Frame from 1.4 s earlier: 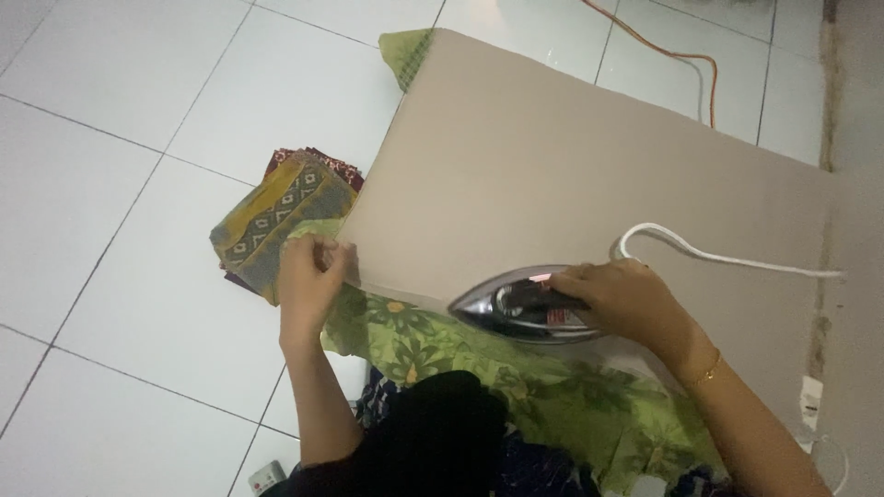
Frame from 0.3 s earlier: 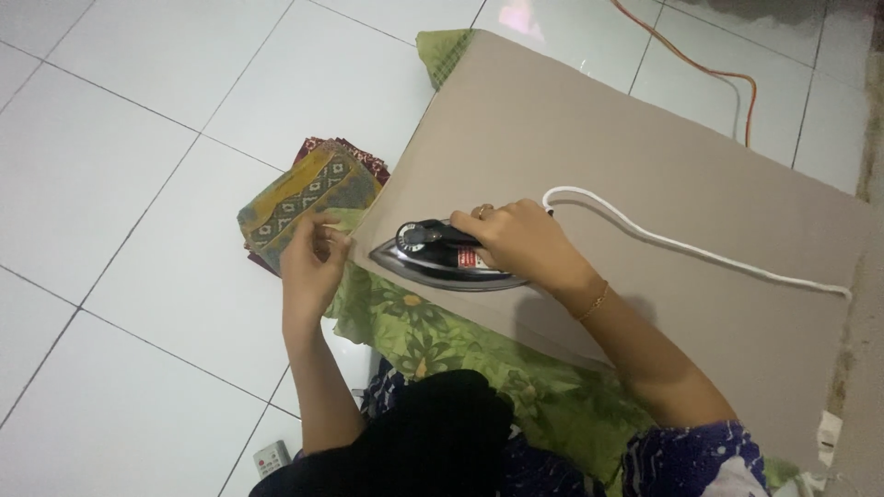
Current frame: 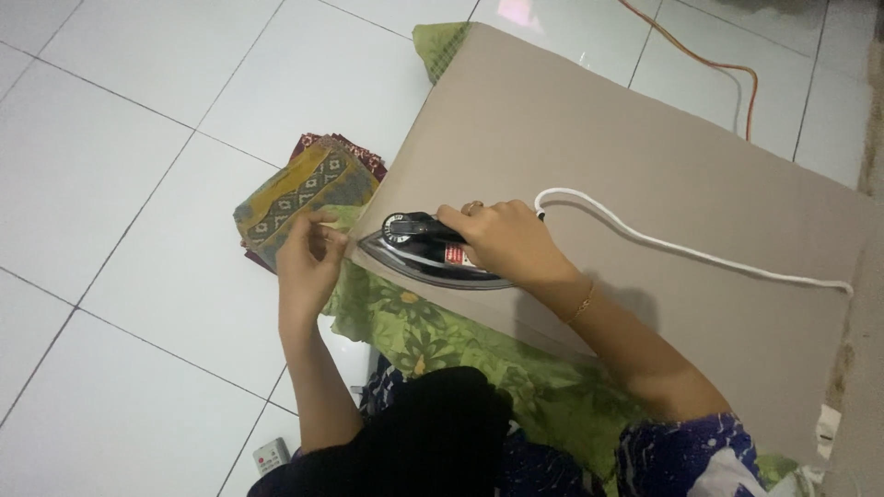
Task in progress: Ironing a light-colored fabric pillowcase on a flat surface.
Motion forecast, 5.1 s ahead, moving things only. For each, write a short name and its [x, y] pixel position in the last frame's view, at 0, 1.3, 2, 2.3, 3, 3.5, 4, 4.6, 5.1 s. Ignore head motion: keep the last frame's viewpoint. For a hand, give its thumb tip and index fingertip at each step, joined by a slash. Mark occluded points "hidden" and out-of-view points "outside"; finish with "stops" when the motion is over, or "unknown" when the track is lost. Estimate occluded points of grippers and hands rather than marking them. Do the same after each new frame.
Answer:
black and silver clothes iron: [438, 253] [562, 118] [476, 200] [499, 101] [535, 295] [582, 284] [565, 319] [569, 117] [571, 221]
left hand: [345, 238]/[334, 221] [362, 232]/[355, 230] [343, 235]/[342, 225] [353, 230]/[350, 228] [358, 227]/[348, 227] [360, 226]/[349, 223] [362, 227]/[351, 227] [357, 228]/[355, 230] [353, 224]/[354, 233]
right hand: [452, 235]/[446, 218] [588, 109]/[592, 84] [497, 183]/[493, 166] [530, 89]/[525, 61] [563, 290]/[565, 279] [619, 281]/[625, 270] [595, 319]/[591, 293] [603, 105]/[607, 78] [595, 213]/[615, 192]

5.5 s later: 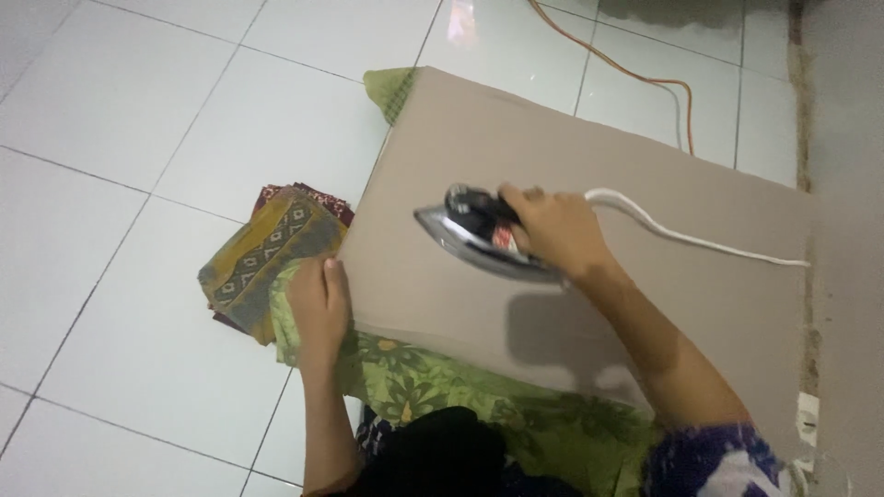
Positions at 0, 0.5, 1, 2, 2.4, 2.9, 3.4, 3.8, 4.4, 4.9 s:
black and silver clothes iron: [488, 236] [506, 126] [609, 276] [596, 223] [562, 353] [649, 225] [707, 270] [671, 386] [687, 293] [605, 340]
left hand: [329, 260]/[334, 267] [336, 268]/[334, 259] [335, 266]/[334, 258] [361, 271]/[361, 250] [388, 269]/[391, 248] [405, 274]/[409, 256] [430, 279]/[438, 261] [483, 283]/[493, 269] [502, 277]/[513, 262] [467, 253]/[491, 239]
right hand: [514, 219]/[507, 198] [527, 116]/[530, 82] [638, 272]/[650, 255] [623, 227]/[630, 206] [589, 359]/[587, 338] [688, 226]/[691, 200] [739, 277]/[762, 258] [706, 404]/[716, 375] [710, 290]/[728, 281] [633, 352]/[643, 333]

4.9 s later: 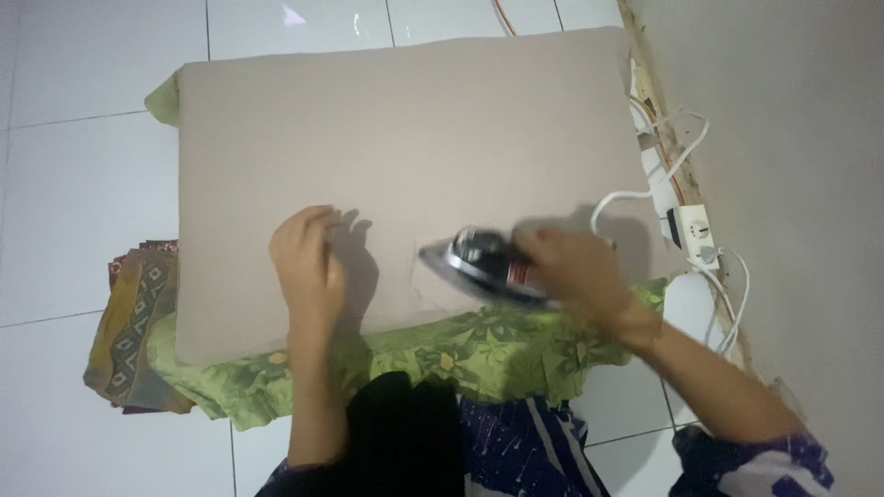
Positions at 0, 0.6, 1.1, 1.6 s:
black and silver clothes iron: [492, 269] [609, 109] [595, 262] [597, 104]
left hand: [322, 248]/[337, 224] [399, 225]/[397, 193] [423, 236]/[421, 211] [403, 243]/[400, 218]
right hand: [520, 269]/[522, 246] [616, 106]/[664, 66] [610, 236]/[627, 243] [612, 61]/[626, 73]

